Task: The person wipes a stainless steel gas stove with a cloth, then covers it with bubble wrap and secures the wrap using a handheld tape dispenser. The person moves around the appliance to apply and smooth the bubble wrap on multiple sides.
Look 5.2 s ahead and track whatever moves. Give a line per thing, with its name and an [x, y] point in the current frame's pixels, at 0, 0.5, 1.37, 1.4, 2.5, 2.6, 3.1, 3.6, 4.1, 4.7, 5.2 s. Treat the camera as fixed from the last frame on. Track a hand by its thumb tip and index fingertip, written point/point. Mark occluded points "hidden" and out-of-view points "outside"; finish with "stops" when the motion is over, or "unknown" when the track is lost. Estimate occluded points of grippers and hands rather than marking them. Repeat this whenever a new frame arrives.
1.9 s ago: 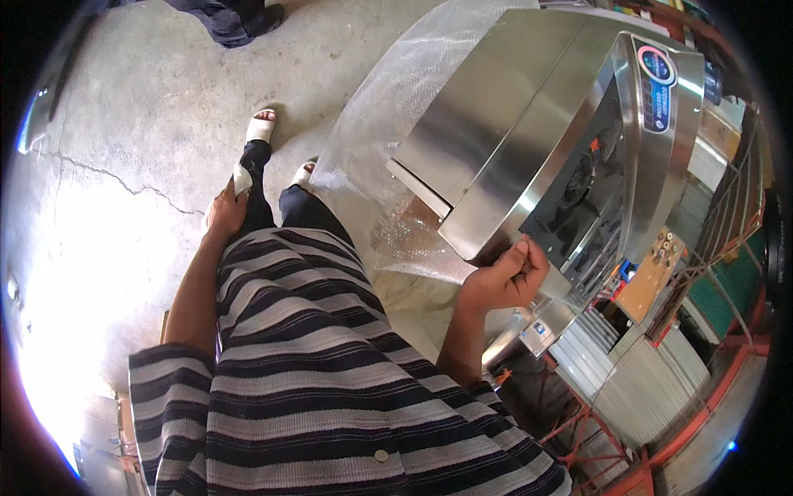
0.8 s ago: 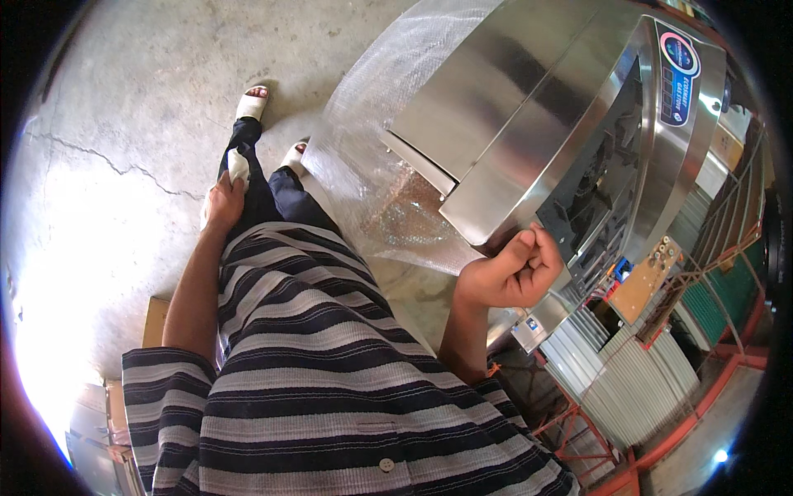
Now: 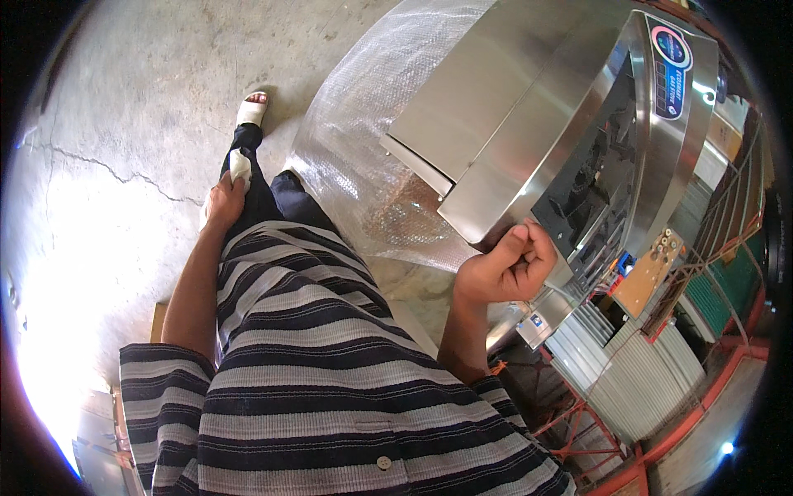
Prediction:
white cloth: [238, 167] [251, 125] [425, 26] [441, 31] [559, 42] [568, 27] [576, 12] [537, 56] [518, 68] [454, 23] [449, 65]
left hand: [238, 176]/[234, 176] [254, 138]/[251, 140] [429, 49]/[433, 45] [447, 57]/[450, 49] [561, 59]/[554, 57] [572, 42]/[556, 39] [591, 31]/[577, 34] [542, 77]/[522, 76] [527, 86]/[506, 86] [469, 36]/[454, 44] [460, 81]/[448, 85]
right hand: [515, 229]/[524, 222] [504, 215]/[512, 210] [530, 233]/[521, 229] [531, 234]/[522, 230] [504, 249]/[510, 242] [503, 252]/[508, 243] [499, 262]/[510, 255] [531, 231]/[527, 222] [538, 217]/[536, 207] [534, 203]/[531, 196] [533, 204]/[531, 195]

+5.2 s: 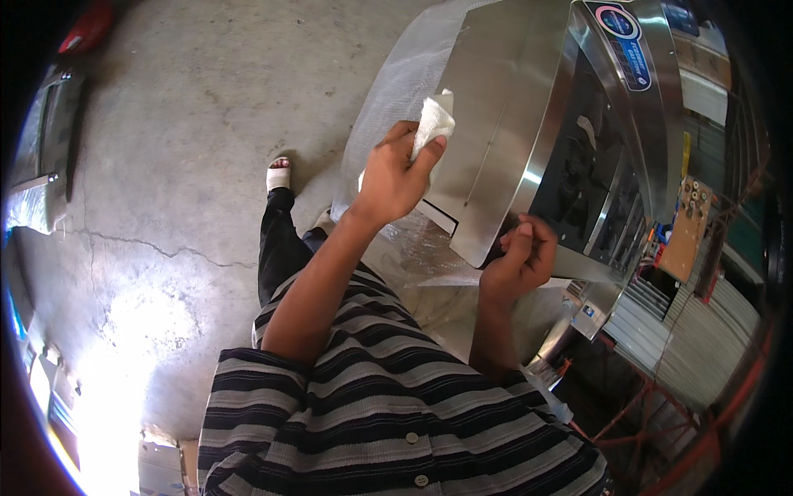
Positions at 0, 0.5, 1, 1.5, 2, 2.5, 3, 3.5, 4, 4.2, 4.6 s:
white cloth: [430, 126] [476, 148] [407, 163] [428, 184] [440, 187] [448, 189] [458, 151] [407, 192] [434, 223] [440, 221] [444, 218]
left hand: [441, 140]/[435, 141] [484, 170]/[473, 167] [414, 180]/[414, 179] [435, 200]/[434, 188] [440, 210]/[440, 199] [457, 240]/[476, 181] [480, 182]/[489, 147] [408, 217]/[415, 201] [445, 280]/[467, 229] [450, 273]/[469, 224] [439, 263]/[466, 217]
right hand: [523, 224]/[522, 216] [522, 229]/[517, 222] [529, 237]/[524, 228] [539, 251]/[537, 243] [543, 262]/[541, 252] [543, 258]/[538, 249] [538, 256]/[537, 245] [544, 254]/[540, 243] [537, 249]/[535, 239] [533, 248]/[532, 240] [531, 245]/[528, 237]

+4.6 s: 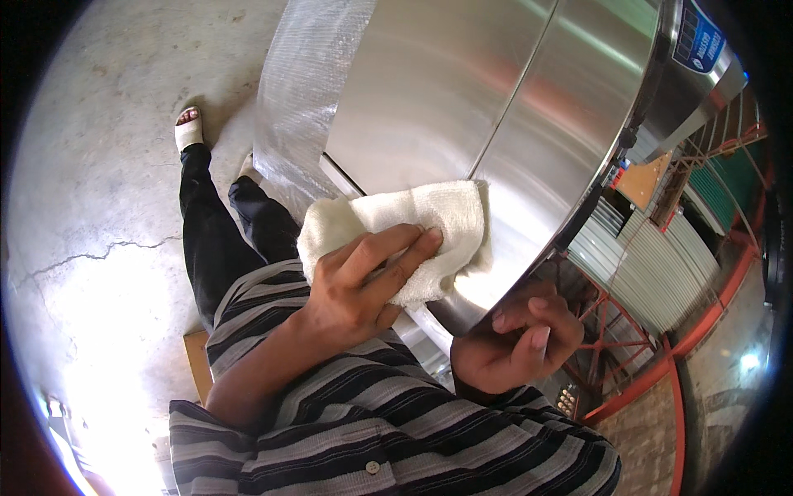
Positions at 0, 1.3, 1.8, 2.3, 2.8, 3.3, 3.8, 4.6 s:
white cloth: [396, 223] [418, 233] [415, 223] [409, 220] [415, 218] [407, 228] [409, 193] [181, 229]
left hand: [393, 286]/[435, 234] [422, 253]/[420, 227] [421, 232]/[411, 213] [417, 228]/[407, 216] [424, 224]/[409, 212] [420, 234]/[405, 224] [439, 186]/[413, 176] [161, 200]/[173, 203]
right hand: [546, 333]/[539, 299] [551, 339]/[542, 300] [544, 337]/[538, 298] [543, 335]/[534, 299] [551, 325]/[545, 288] [549, 335]/[544, 298] [547, 308]/[540, 279] [570, 285]/[549, 263]

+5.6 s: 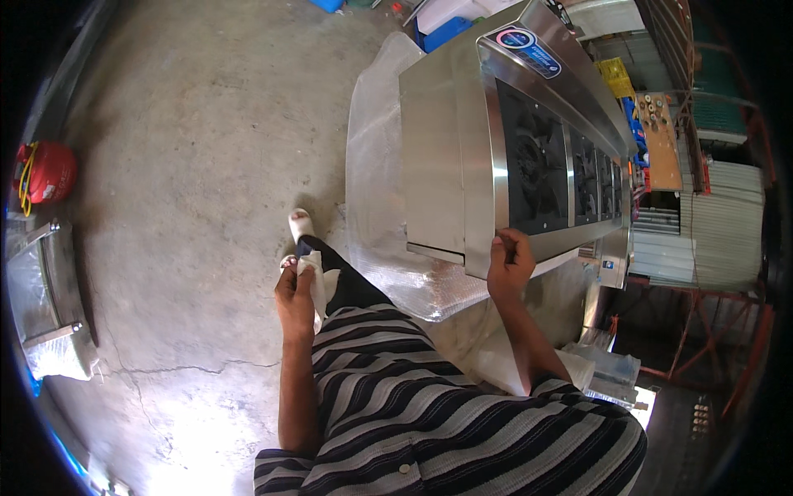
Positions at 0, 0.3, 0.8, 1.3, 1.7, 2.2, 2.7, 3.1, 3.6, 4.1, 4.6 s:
white cloth: [317, 283] [326, 231] [329, 104] [364, 96] [303, 46] [358, 9] outside outside [528, 7] [562, 5] [562, 5]
left hand: [306, 269]/[310, 271] [328, 229]/[326, 227] [378, 189]/[370, 159] [420, 195]/[425, 162] [345, 127]/[340, 120] [361, 19]/[359, 29] outside outside outside outside [490, 39]/[492, 47]
right hand: [497, 238]/[501, 232] [506, 245]/[512, 232] [492, 256]/[524, 241] [487, 257]/[521, 245] [492, 236]/[508, 255] [328, 78]/[338, 88] outside/[389, 7] outside [531, 12]/[532, 17] [584, 19]/[587, 23] outside

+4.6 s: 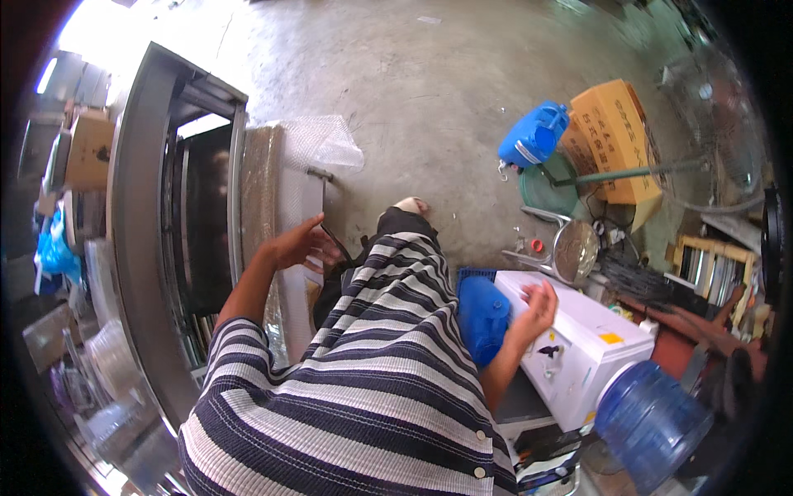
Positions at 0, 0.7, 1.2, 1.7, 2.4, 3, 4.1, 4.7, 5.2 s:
bubble wrap sheet: [285, 174] [285, 174] [285, 174] [285, 174] [285, 174] [295, 138] [254, 106] [229, 67] [216, 63]
left hand: [325, 217]/[339, 248] [383, 120]/[382, 131] [309, 142]/[306, 152] [328, 130]/[337, 158] [322, 166]/[331, 164] [308, 75]/[313, 88] [265, 31]/[285, 41] [328, 2]/outside outside/[352, 5]
right hand: [540, 292]/[543, 283] [460, 235]/[460, 246] [489, 148]/[477, 159] outside outside [234, 60]/[241, 61] [239, 87]/[245, 90] [198, 59]/[206, 63] [173, 62]/[178, 59]

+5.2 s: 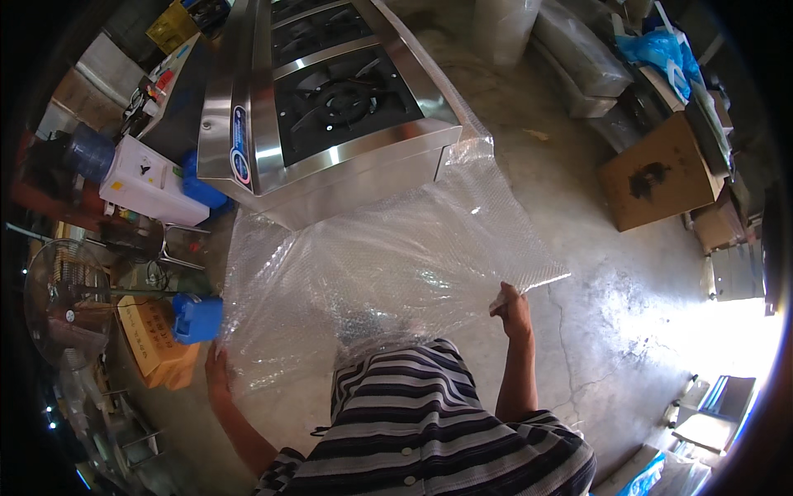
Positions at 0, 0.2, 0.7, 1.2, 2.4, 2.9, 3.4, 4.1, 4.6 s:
bubble wrap sheet: [378, 275] [368, 259] [299, 157] [345, 146] [342, 111] [347, 105] [332, 125] [362, 119] [372, 117]
left hand: [223, 347]/[220, 338] [192, 327]/[194, 314] [156, 289]/[155, 282] [335, 176]/[309, 150] [293, 133]/[277, 129] [306, 133]/[292, 122] [335, 156]/[305, 133] [305, 149]/[282, 130] [299, 151]/[277, 131]
right hand: [505, 282]/[501, 289] [516, 219]/[509, 225] [464, 82]/[443, 94] [421, 100]/[424, 97] [382, 102]/[385, 89] [346, 169]/[330, 135] [356, 159]/[342, 126] [416, 116]/[417, 86] [412, 122]/[416, 84]

